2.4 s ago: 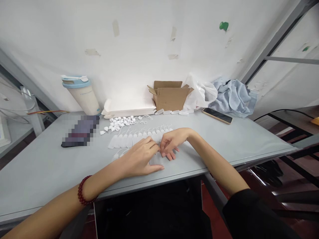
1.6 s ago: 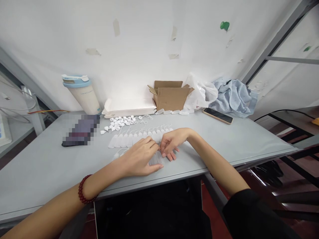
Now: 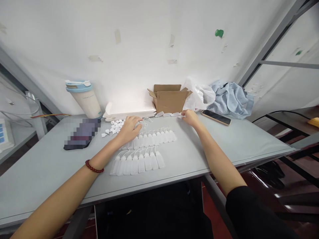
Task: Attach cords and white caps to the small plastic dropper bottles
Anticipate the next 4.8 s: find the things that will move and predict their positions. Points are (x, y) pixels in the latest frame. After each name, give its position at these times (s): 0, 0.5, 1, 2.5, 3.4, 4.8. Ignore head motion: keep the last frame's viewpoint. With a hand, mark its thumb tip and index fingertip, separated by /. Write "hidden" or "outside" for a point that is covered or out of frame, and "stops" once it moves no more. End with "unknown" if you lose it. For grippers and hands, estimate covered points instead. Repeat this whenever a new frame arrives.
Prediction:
small translucent dropper bottle: (181, 116) (175, 118) (153, 130) (151, 129) (149, 131) (169, 157)
thin translucent cord: (141, 121) (138, 122) (143, 132) (145, 126) (146, 121) (165, 147)
left hand: (141, 124)/(144, 122) (139, 123)/(138, 123) (147, 127)/(145, 127) (145, 126)/(146, 128) (147, 128)/(146, 126) (171, 164)/(170, 152)
right hand: (183, 118)/(180, 116) (175, 121)/(173, 119) (150, 132)/(147, 128) (147, 131)/(146, 127) (146, 134)/(147, 126) (170, 153)/(170, 152)

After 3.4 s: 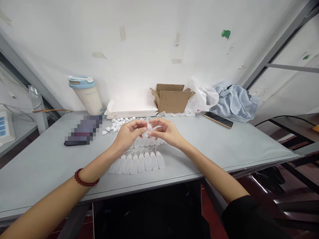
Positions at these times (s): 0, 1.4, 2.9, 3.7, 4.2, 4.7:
small translucent dropper bottle: (151, 131) (169, 158) (165, 157) stops
thin translucent cord: (148, 120) (166, 147) (162, 145) (160, 148) stops
left hand: (148, 128)/(148, 125) (171, 165)/(171, 153) (164, 152)/(161, 145) (150, 128)/(150, 129) (150, 125)/(149, 126) (145, 127)/(147, 126)
right hand: (148, 133)/(148, 125) (171, 153)/(171, 152) (167, 143)/(169, 145) (185, 119)/(182, 111) (191, 120)/(187, 112) (186, 120)/(182, 116)

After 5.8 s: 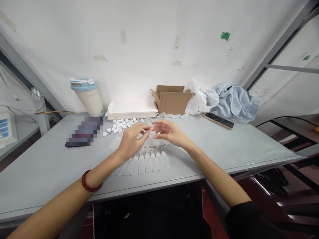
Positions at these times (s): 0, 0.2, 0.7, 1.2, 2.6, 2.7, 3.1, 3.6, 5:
small translucent dropper bottle: (157, 131) (156, 132) (157, 133) (156, 137) (162, 138) (161, 141) (172, 158) stops
thin translucent cord: (152, 127) (152, 129) (155, 127) (157, 127) (160, 129) (160, 131) (169, 146) (169, 147) (166, 147)
left hand: (149, 130)/(153, 131) (151, 132)/(155, 133) (154, 139)/(159, 130) (157, 141)/(161, 127) (160, 145)/(163, 132) (162, 147)/(164, 135) (174, 168)/(172, 154) (174, 168)/(170, 157) (138, 127)/(141, 126)
right hand: (154, 138)/(152, 124) (154, 138)/(152, 125) (155, 135)/(154, 125) (157, 131)/(156, 125) (159, 131)/(155, 134) (161, 134)/(159, 138) (171, 150)/(175, 157) (172, 154)/(175, 157) (183, 118)/(180, 116)

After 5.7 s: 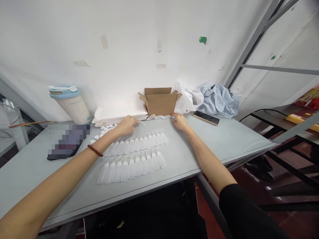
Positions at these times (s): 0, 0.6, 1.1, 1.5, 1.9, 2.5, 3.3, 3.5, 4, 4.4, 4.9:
small translucent dropper bottle: (172, 117) (173, 118) (171, 120) (170, 122) (149, 128) (145, 131) (146, 132) (146, 133) stops
thin translucent cord: (140, 122) (130, 123) (127, 125) (132, 126) (137, 128) (137, 128) (138, 128) (138, 129) (137, 131) (137, 129) (137, 127)
left hand: (132, 127)/(140, 126) (131, 122)/(130, 125) (128, 126)/(128, 128) (132, 128)/(131, 129) (135, 129)/(135, 128) (135, 128)/(134, 127) (142, 133)/(141, 132) (143, 132)/(142, 133) (143, 133)/(142, 136) stops
right hand: (176, 121)/(170, 116) (177, 122)/(170, 118) (174, 122)/(167, 118) (171, 123)/(167, 121) (150, 131)/(147, 124) (146, 136)/(143, 126) (144, 136)/(140, 130) (144, 137)/(140, 132) (143, 138)/(140, 134) stops

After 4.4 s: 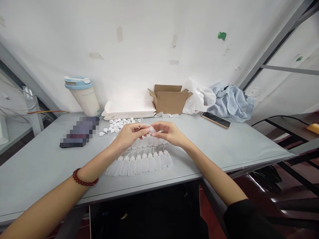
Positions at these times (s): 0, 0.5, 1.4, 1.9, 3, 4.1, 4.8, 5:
small translucent dropper bottle: (155, 131) (154, 132) (154, 131) (154, 130) (170, 146) (173, 159) stops
thin translucent cord: (147, 125) (146, 123) (147, 126) (148, 121) (166, 137) (171, 146) stops
left hand: (152, 129)/(152, 131) (151, 129)/(151, 132) (153, 128)/(152, 133) (148, 127)/(147, 122) (170, 152)/(171, 143) (174, 166)/(176, 154) (175, 162)/(175, 152) (175, 162)/(175, 153)
right hand: (152, 135)/(149, 130) (151, 134)/(151, 130) (149, 134)/(149, 126) (150, 131)/(151, 125) (174, 143)/(171, 143) (176, 151)/(177, 153) stops

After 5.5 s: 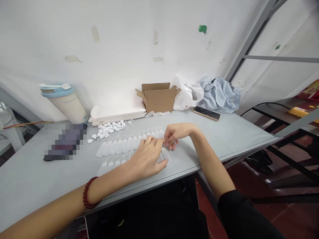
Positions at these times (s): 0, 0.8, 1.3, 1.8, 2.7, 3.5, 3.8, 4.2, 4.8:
small translucent dropper bottle: hidden (165, 114) (165, 116) (150, 123) (145, 132) (144, 133) (144, 132) (145, 134) (147, 133)
thin translucent cord: (131, 123) (133, 120) (126, 115) (125, 125) (136, 132) (136, 133) (135, 132) (134, 134) (135, 131)
left hand: (166, 159)/(165, 149) (131, 122)/(132, 124) (126, 115)/(126, 118) (126, 126)/(126, 127) (138, 133)/(139, 134) (140, 132)/(139, 135) (139, 133)/(141, 134) (140, 133)/(141, 136) (140, 132)/(139, 137)
right hand: (166, 148)/(169, 149) (171, 118)/(165, 111) (167, 118)/(165, 116) (149, 125)/(148, 123) (141, 136)/(141, 132) (141, 136)/(139, 134) (141, 137)/(134, 131) (140, 137)/(134, 134) (142, 134)/(138, 130)

